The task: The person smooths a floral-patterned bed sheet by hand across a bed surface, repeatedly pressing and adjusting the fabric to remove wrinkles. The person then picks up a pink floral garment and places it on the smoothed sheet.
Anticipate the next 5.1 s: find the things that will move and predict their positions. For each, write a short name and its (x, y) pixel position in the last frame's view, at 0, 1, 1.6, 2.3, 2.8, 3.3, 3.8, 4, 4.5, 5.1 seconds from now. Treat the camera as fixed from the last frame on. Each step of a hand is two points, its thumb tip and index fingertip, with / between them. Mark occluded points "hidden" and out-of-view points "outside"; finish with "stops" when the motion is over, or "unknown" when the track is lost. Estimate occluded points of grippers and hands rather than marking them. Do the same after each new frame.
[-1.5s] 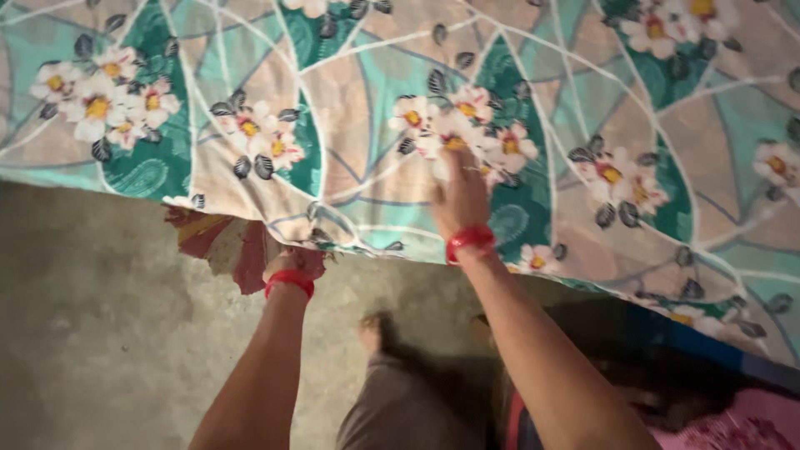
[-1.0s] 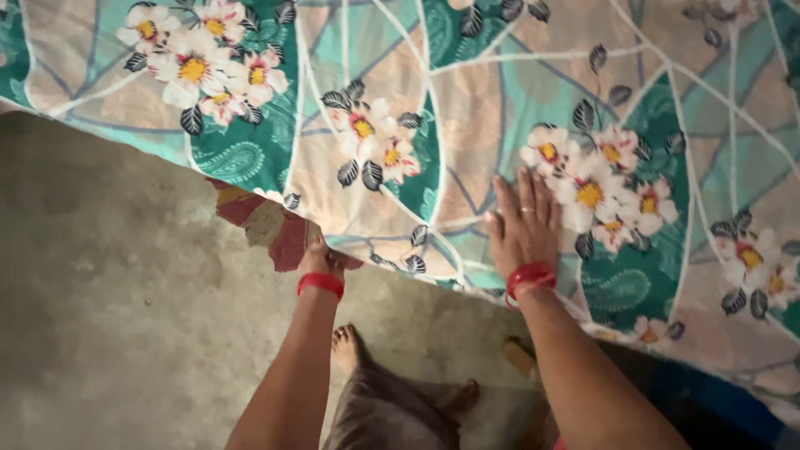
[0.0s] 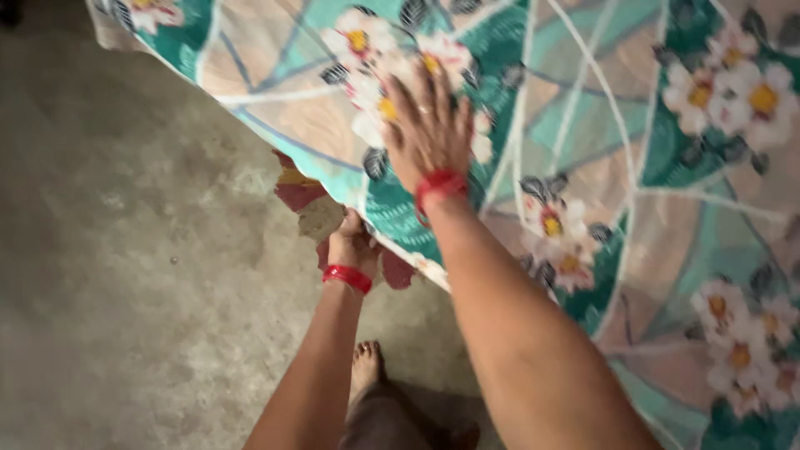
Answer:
green and beige floral bed sheet: (562, 175) (516, 4) outside outside outside outside outside outside outside (635, 42)
left hand: (352, 206)/(361, 198) (174, 81)/(178, 82) outside outside outside outside outside outside outside outside
right hand: (389, 122)/(392, 71) (372, 115)/(379, 62) outside outside outside outside outside outside outside (575, 37)/(614, 5)

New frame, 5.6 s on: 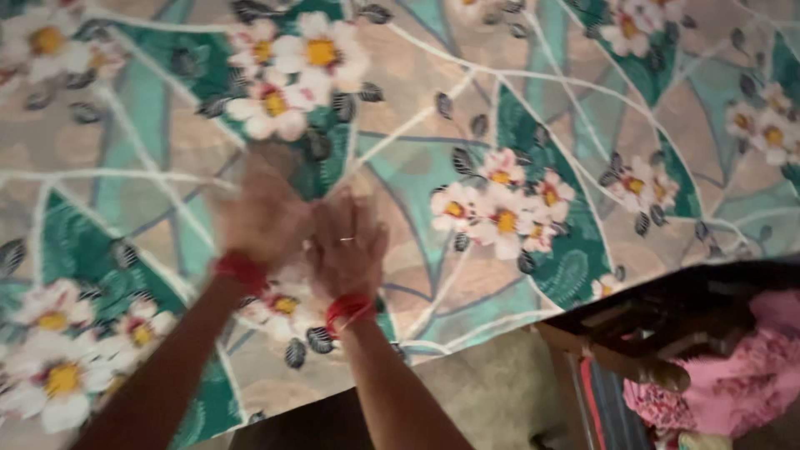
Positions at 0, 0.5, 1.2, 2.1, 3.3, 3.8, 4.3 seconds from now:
green and beige floral bed sheet: (375, 150) (428, 146) (475, 134) (564, 127) (652, 60) (692, 59) (703, 21)
left hand: (290, 202)/(268, 152) (396, 188)/(373, 137) (523, 171)/(520, 124) (605, 125)/(619, 82) (687, 122)/(685, 83) (794, 110)/outside (798, 110)/outside
right hand: (316, 246)/(329, 212) (571, 249)/(593, 232) (555, 167)/(569, 131) (701, 227)/(718, 214) (783, 137)/outside (795, 154)/outside outside

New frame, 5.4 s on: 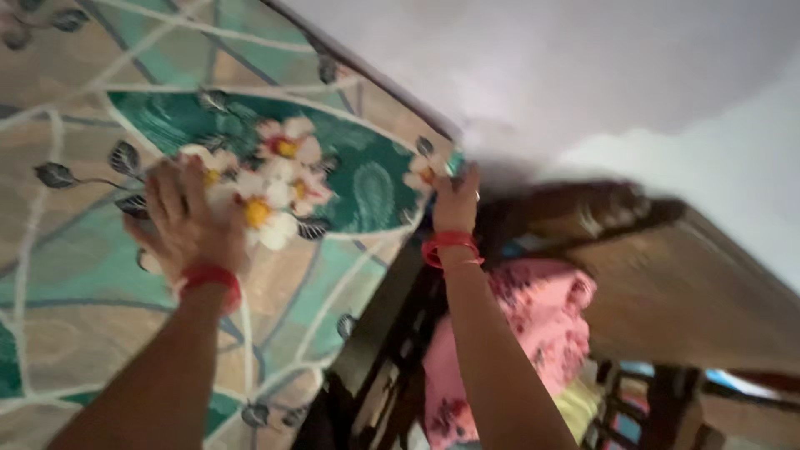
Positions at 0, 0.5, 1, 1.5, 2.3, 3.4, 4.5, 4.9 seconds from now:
green and beige floral bed sheet: (175, 225) (247, 265) stops
pink striped floral garment: (525, 344) (508, 356) (506, 359) (509, 409) outside (280, 397) (132, 67) (49, 129)
left hand: (239, 203)/(189, 158) (395, 226)/(365, 191) (538, 311)/(513, 274) outside/(595, 419) unknown
right hand: (443, 175)/(470, 161) (571, 324)/(583, 306) (568, 353)/(572, 339) (580, 402)/(599, 358) outside unknown

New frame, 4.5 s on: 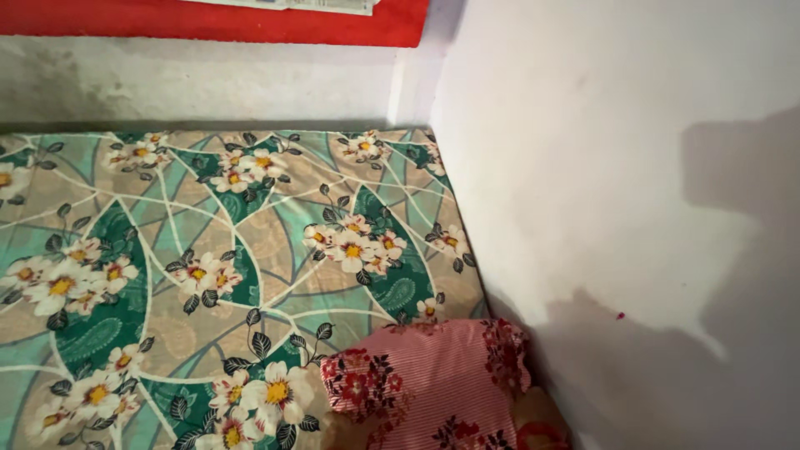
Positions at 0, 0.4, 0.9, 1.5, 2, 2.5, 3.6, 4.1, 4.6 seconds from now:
green and beige floral bed sheet: (212, 288) (212, 288) (212, 288) (271, 209) (280, 261) (288, 382) (278, 423) (279, 429) (307, 420)
pink striped floral garment: (438, 400) (380, 395) (283, 312) outside stops
left hand: (378, 408)/(367, 414) (345, 382)/(332, 380) (282, 273)/(264, 265) (322, 201)/(300, 192) (332, 242)/(304, 231) (361, 381)/(320, 365) (372, 433)/(327, 416) stops
right hand: (505, 372)/(517, 395) (456, 345)/(467, 358) (346, 271)/(363, 277) (371, 165)/(376, 151) (376, 197)/(381, 184) (456, 285)/(461, 268) (463, 320)/(465, 301) (411, 370)/(394, 362) (468, 424)/(459, 397)

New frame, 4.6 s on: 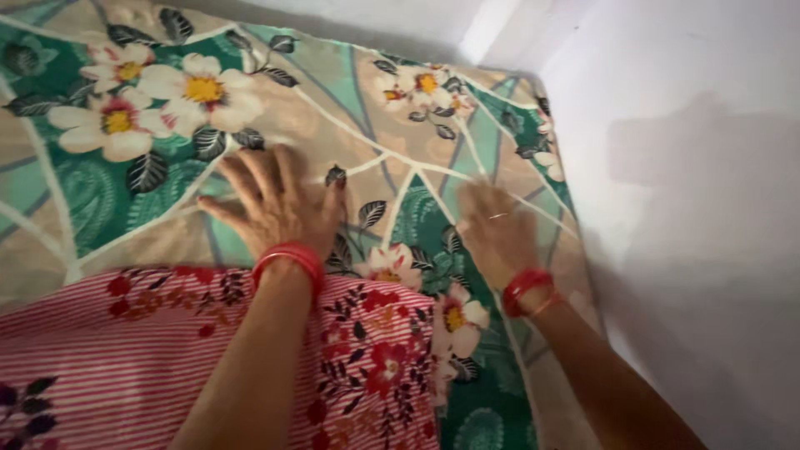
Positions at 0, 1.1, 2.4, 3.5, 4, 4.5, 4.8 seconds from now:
green and beige floral bed sheet: (250, 200) (354, 215) (452, 269) (489, 391) outside outside outside
left hand: (336, 184)/(274, 144) (506, 227)/(473, 185) (500, 366)/(480, 302) (502, 369)/(487, 306) (517, 378)/(504, 317) outside outside
right hand: (468, 231)/(464, 196) (529, 110)/(536, 104) (519, 295)/(535, 256) outside/(570, 408) outside outside outside

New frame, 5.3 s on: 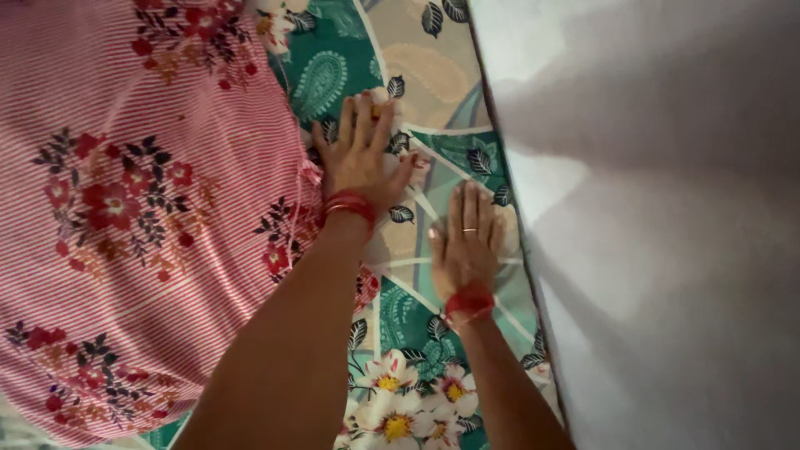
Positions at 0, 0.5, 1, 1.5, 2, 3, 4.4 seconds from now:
green and beige floral bed sheet: (400, 238) (242, 422) outside stops
pink striped floral garment: (125, 200) (125, 200) (178, 204) (157, 214) (106, 11) outside outside
left hand: (410, 159)/(387, 103) (336, 152)/(296, 85) (41, 229)/outside outside/(5, 249) outside outside outside
right hand: (432, 226)/(458, 187) (434, 233)/(454, 194) (332, 174)/(338, 155) (160, 150)/(238, 122) outside outside outside

